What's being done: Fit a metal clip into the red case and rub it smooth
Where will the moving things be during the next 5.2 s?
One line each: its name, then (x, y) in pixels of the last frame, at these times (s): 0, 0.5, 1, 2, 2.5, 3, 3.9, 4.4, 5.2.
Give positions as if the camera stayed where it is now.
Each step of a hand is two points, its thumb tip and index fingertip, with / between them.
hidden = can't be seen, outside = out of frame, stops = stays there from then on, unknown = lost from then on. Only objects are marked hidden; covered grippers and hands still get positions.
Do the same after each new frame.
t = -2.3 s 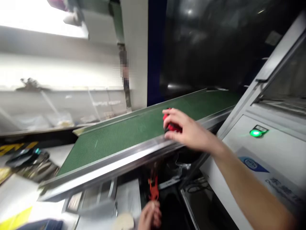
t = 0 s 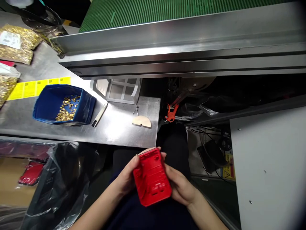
red plastic case with black trim: (152, 177) (137, 190) (138, 194) (136, 205) (144, 204) (147, 202) (145, 201) (145, 202) (151, 206)
right hand: (165, 168)/(151, 165) (141, 122)/(143, 116) (138, 120)/(142, 115) (132, 155)/(132, 160) (152, 156)/(149, 165) (156, 157)/(151, 164) (156, 158)/(151, 164) (157, 158)/(153, 165) (155, 169)/(151, 171)

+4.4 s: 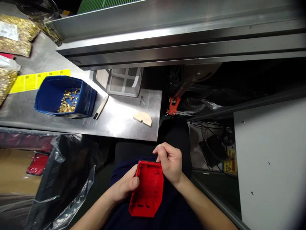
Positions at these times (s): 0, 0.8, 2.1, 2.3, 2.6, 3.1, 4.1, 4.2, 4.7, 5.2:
red plastic case with black trim: (147, 189) (152, 192) (153, 189) (152, 190) (152, 189) (151, 190) (150, 190) (151, 190) (151, 186) (150, 180)
left hand: (138, 181)/(155, 172) (148, 189)/(164, 181) (149, 179)/(166, 174) (148, 180)/(165, 176) (147, 179)/(164, 178) (146, 179)/(164, 176) (146, 179)/(164, 175) (146, 180)/(164, 174) (145, 175)/(164, 171) (142, 168)/(163, 164)
right hand: (158, 148)/(154, 155) (157, 158)/(152, 160) (157, 153)/(153, 157) (157, 154)/(153, 157) (156, 155)/(152, 157) (156, 154)/(152, 157) (156, 152)/(152, 154) (156, 152)/(152, 154) (159, 147)/(154, 151) (159, 139)/(155, 141)

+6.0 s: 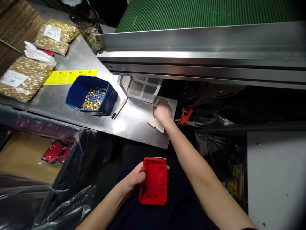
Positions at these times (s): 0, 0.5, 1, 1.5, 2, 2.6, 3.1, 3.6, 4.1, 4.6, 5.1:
red plastic case with black trim: (154, 181) (154, 176) (160, 176) (164, 176) (170, 182) (170, 183) (167, 180) (159, 181) (159, 181) (160, 180) (161, 178)
small metal clipper: (156, 105) (168, 134) (164, 161) (167, 164) (172, 164) (172, 166) (176, 156) (159, 163) (156, 163) (168, 164) (164, 173)
left hand: (145, 174)/(163, 159) (150, 177)/(160, 153) (162, 180)/(165, 153) (171, 184)/(170, 154) (170, 178)/(172, 158) (170, 179)/(176, 167) (163, 173)/(174, 163) (155, 174)/(169, 161) (158, 175)/(169, 164) (156, 179)/(167, 158) (162, 192)/(167, 156)
right hand: (155, 107)/(159, 103) (171, 134)/(168, 137) (166, 168)/(161, 159) (167, 171)/(163, 167) (173, 169)/(166, 165) (175, 168)/(170, 166) (175, 159)/(173, 155) (162, 166)/(159, 162) (163, 166)/(160, 166) (169, 168)/(167, 164) (163, 174)/(162, 174)

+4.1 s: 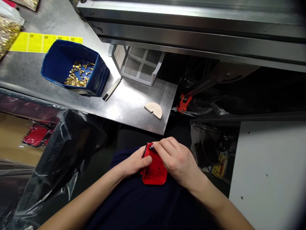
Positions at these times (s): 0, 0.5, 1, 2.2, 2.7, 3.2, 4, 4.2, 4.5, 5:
red plastic case with black trim: (154, 165) (156, 164) (156, 162) (157, 162) (156, 161) (154, 159) (153, 156) (153, 156) (151, 155) (147, 154)
small metal clipper: (152, 147) (166, 146) (157, 155) (168, 144) (167, 138) (156, 125) (153, 124) stops
left hand: (154, 158)/(165, 149) (152, 163)/(163, 143) (158, 175)/(164, 140) (155, 159)/(161, 141) (154, 156)/(161, 140) (152, 153)/(158, 139) (151, 152)/(156, 136) (151, 151)/(157, 138) (145, 149)/(155, 138) (140, 148)/(155, 137)
right hand: (159, 151)/(155, 150) (165, 152)/(163, 148) (158, 158)/(157, 158) (170, 147)/(169, 149) (168, 140)/(166, 140) (157, 127)/(156, 126) (151, 125)/(152, 125) stops

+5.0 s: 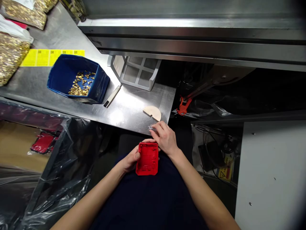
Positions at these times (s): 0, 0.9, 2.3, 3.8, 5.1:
red plastic case with black trim: (147, 159) (141, 154) (144, 159) (146, 158) (145, 156)
small metal clipper: (152, 128) (138, 106) stops
beige half-round pad: (153, 112) (153, 112) (155, 118) (150, 162) (151, 153)
left hand: (140, 153)/(155, 141) (127, 147)/(145, 137) (138, 143)/(151, 142) (145, 140)/(156, 146) (145, 139)/(155, 145)
right hand: (152, 131)/(152, 129) (143, 135)/(141, 129) (155, 121)/(158, 119) (153, 162)/(156, 160) (155, 157)/(155, 155)

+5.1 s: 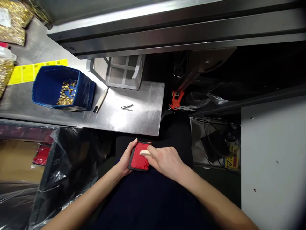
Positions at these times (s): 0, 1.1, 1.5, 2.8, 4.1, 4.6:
beige half-round pad: (146, 153) (146, 148) (144, 147) (142, 153) (144, 147) (142, 147)
right hand: (147, 156)/(149, 154) (146, 150)/(150, 148) (145, 152)/(149, 150) (144, 156)/(148, 153) (146, 149)/(148, 147) (144, 149)/(146, 145)

